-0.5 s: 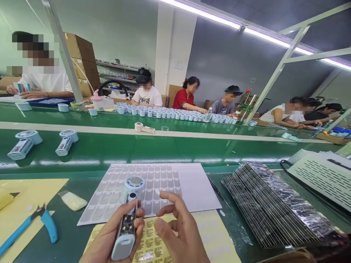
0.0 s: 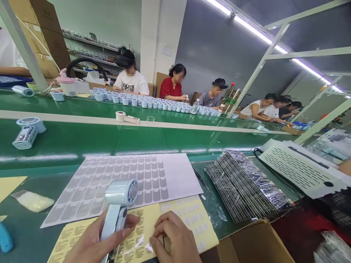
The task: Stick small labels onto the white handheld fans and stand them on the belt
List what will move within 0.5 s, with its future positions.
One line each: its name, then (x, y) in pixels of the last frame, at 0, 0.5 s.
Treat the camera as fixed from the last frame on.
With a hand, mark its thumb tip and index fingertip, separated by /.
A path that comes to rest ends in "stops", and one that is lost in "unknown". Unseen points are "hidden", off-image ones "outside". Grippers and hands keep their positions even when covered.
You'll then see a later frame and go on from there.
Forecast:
pale blue-white handheld fan: (113, 213) (120, 214)
right hand: (154, 248)/(154, 243) (136, 246)/(145, 246)

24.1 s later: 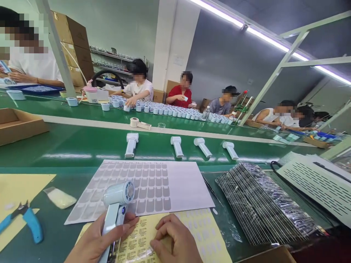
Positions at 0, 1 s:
left hand: (136, 221)/(131, 215) (116, 200)/(123, 193)
right hand: (154, 248)/(155, 245) (115, 252)/(119, 253)

